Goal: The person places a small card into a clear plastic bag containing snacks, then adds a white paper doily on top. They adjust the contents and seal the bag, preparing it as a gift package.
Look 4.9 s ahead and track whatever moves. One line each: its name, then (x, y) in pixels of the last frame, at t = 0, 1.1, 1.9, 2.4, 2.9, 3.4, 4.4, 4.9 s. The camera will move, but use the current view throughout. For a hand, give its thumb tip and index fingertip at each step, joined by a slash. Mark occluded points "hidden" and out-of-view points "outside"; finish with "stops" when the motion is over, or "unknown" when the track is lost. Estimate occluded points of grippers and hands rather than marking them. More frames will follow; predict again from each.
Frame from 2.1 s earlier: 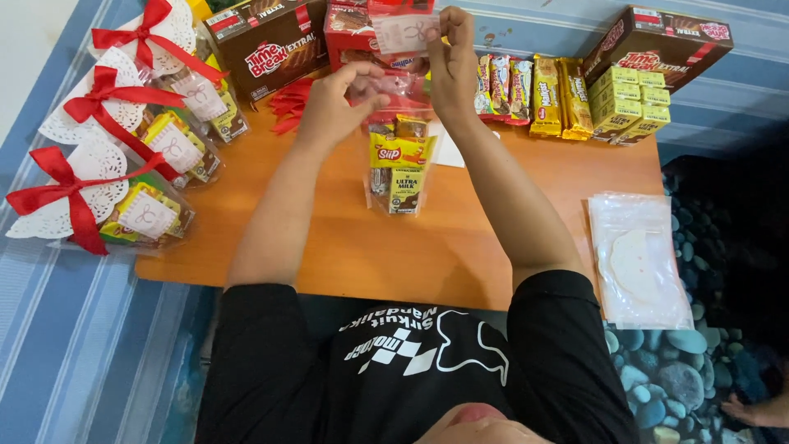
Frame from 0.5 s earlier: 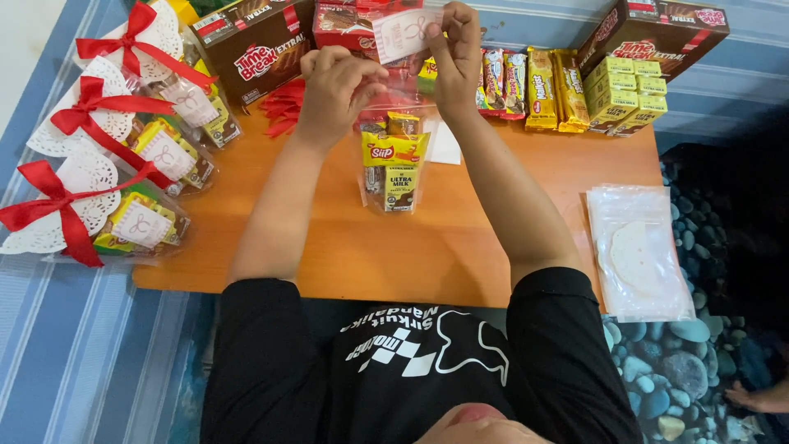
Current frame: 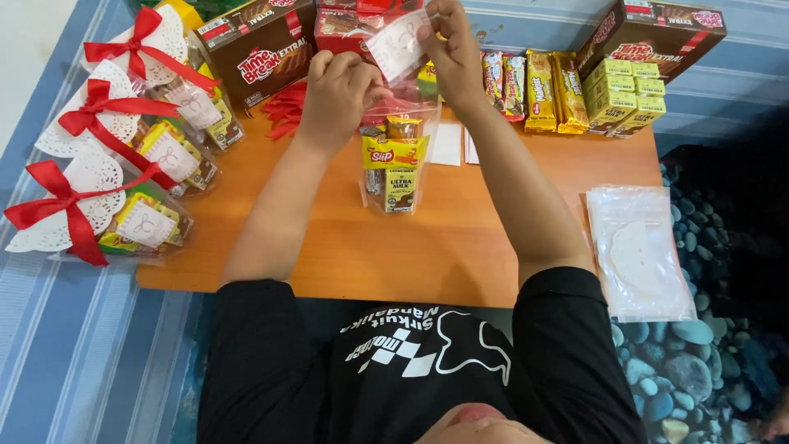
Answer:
small card with a pink bow print: (399, 46) (410, 77) (403, 93) (414, 116) (412, 118) (406, 120) (399, 108) (399, 108)
left hand: (395, 91)/(372, 83) (402, 105)/(381, 85) (397, 132)/(386, 115) (412, 161)/(395, 124) (411, 159)/(394, 126) (404, 143)/(399, 127) (404, 164)/(368, 107) (406, 167)/(371, 112)
right hand: (425, 27)/(425, 20) (422, 98)/(404, 63) (424, 103)/(399, 74) (435, 121)/(407, 99) (431, 126)/(391, 90) (425, 112)/(387, 84) (408, 85)/(408, 72) (409, 73)/(409, 72)

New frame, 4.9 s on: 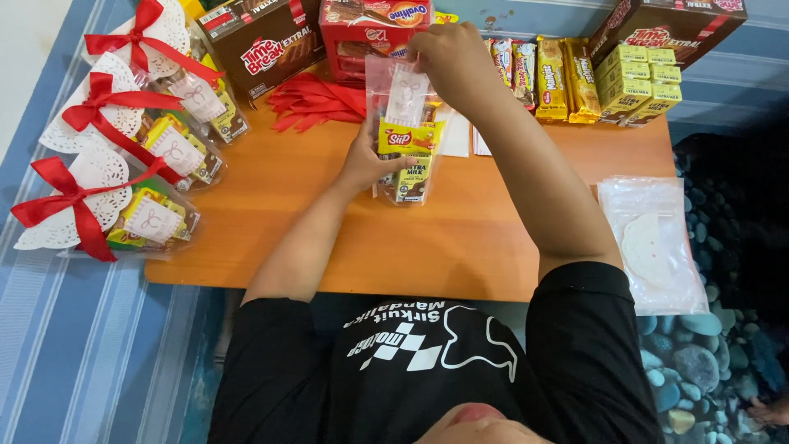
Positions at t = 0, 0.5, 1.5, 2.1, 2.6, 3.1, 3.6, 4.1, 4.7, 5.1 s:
small card with a pink bow print: (407, 97) (410, 105) (413, 112) (412, 130) (412, 138) (416, 144) (416, 152) (415, 153) (410, 151) (408, 150)
left hand: (414, 159)/(378, 102) (417, 163)/(386, 107) (413, 165)/(393, 117) (410, 166)/(389, 114) (409, 171)/(394, 124) (406, 162)/(380, 106) (406, 162)/(389, 112) (405, 162)/(388, 114) (402, 164)/(394, 121) (402, 160)/(391, 123)
right hand: (417, 61)/(417, 61) (437, 67)/(423, 65) (415, 102)/(409, 80) (415, 114)/(416, 104) (413, 113)/(409, 102) (414, 118)/(411, 113) (417, 117)/(419, 110) (415, 121)/(400, 108) (450, 96)/(452, 90) (441, 100)/(440, 97)

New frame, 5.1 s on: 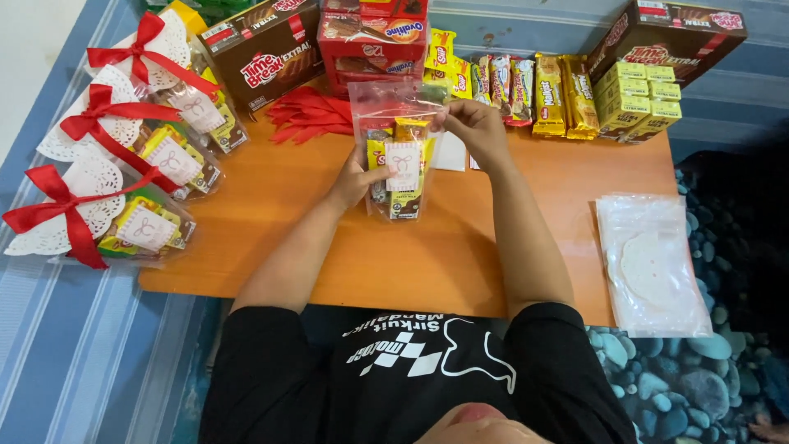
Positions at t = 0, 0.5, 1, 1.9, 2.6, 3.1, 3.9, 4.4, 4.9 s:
clear plastic bag of snacks: (398, 152) (398, 153) (400, 155) (407, 165) stops
small card with a pink bow print: (402, 165) (403, 166) (407, 168) (410, 179) (411, 181) (411, 182) (412, 179) stops
left hand: (397, 175)/(387, 138) (397, 166)/(388, 139) (401, 171)/(393, 141) (420, 137)/(408, 124) (415, 136)/(407, 128) (404, 137)/(397, 131) (391, 131)/(386, 130) (382, 128)/(378, 127) (373, 127)/(372, 129)
right hand: (434, 117)/(435, 114) (436, 115)/(436, 112) (429, 115)/(430, 114) (413, 133)/(418, 126) (407, 137)/(416, 131) (408, 137)/(418, 130) (414, 134)/(422, 130) (419, 125)/(421, 123) (440, 111)/(436, 112)

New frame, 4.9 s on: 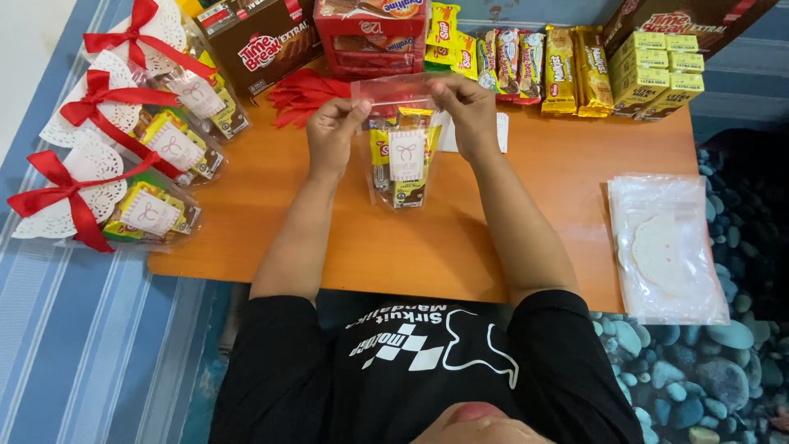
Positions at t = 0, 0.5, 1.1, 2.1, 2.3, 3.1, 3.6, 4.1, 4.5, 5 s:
left hand: (366, 104)/(365, 107) (354, 98)/(360, 105) (357, 100)/(362, 102) (374, 119)/(372, 89) (377, 113)/(384, 118) (402, 163)/(395, 143) (404, 163)/(399, 144) (414, 171)/(401, 148) (416, 170)/(403, 145) (419, 172)/(411, 143)
right hand: (434, 86)/(431, 87) (445, 75)/(449, 105) (443, 79)/(434, 81) (431, 83)/(426, 78) (434, 80)/(422, 76) (440, 74)/(436, 96) (455, 103)/(464, 94) (480, 156)/(477, 167) (477, 157)/(475, 169) (432, 191)/(447, 151)

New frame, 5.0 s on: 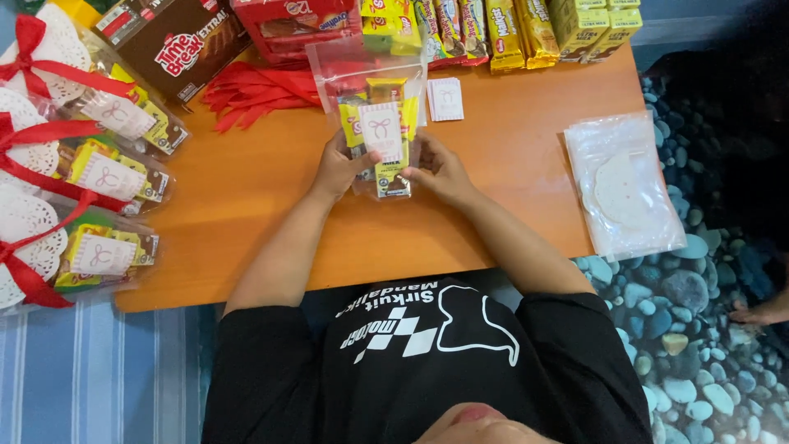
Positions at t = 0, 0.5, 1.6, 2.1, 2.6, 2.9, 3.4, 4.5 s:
clear plastic bag of snacks: (375, 121) (387, 107) (410, 138) (403, 139) (408, 139) stops
small card with a pink bow print: (381, 132) (392, 120) (414, 156) (406, 153) (408, 150) (413, 150) (408, 144) (412, 150)
folded white paper doily: (619, 190) (619, 190) (629, 174) (612, 176) (497, 100) (460, 49) (401, 70) (412, 82)
left hand: (385, 156)/(370, 127) (375, 135)/(376, 110) (392, 166)/(398, 151) (387, 165)/(391, 149) (387, 161)/(395, 146) (390, 159)/(397, 148) (386, 155)/(393, 140) (391, 160)/(397, 143)
right hand: (401, 174)/(409, 129) (410, 160)/(421, 119) (593, 201)/(611, 190) (605, 167)/(607, 160) (494, 83)/(510, 85) (473, 25)/(486, 31) (404, 68)/(412, 64) (432, 55)/(426, 51)

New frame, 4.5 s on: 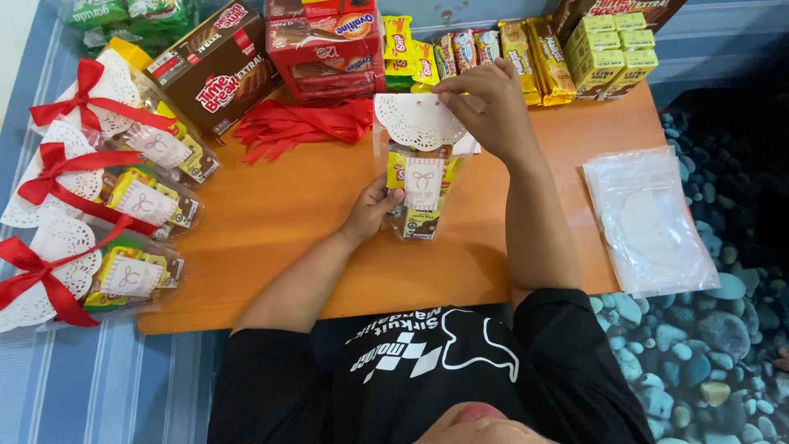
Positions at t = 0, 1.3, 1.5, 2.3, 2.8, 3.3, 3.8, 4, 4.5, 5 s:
clear plastic bag of snacks: (420, 170) (399, 165) (397, 165) (399, 184) stops
small card with a pink bow print: (423, 183) (406, 176) (402, 179) (408, 198) stops
folded white paper doily: (422, 120) (392, 124) (389, 130) (396, 153) (396, 151) (395, 150) (398, 147) stops
left hand: (402, 192)/(408, 176) (387, 183)/(390, 155) (384, 184)/(367, 138) (371, 163)/(365, 130) (364, 158)/(365, 131) (366, 162)/(365, 129) (368, 159)/(370, 129) (370, 159)/(369, 130) (368, 159)/(367, 131) (368, 154)/(373, 136)
right hand: (441, 95)/(435, 92) (418, 97)/(423, 87) (416, 104)/(420, 93) (427, 120)/(445, 89) (425, 123)/(444, 96) (428, 121)/(446, 99) (430, 120)/(449, 96) (432, 119)/(451, 94) (427, 120)/(446, 94) (427, 121)/(439, 99)

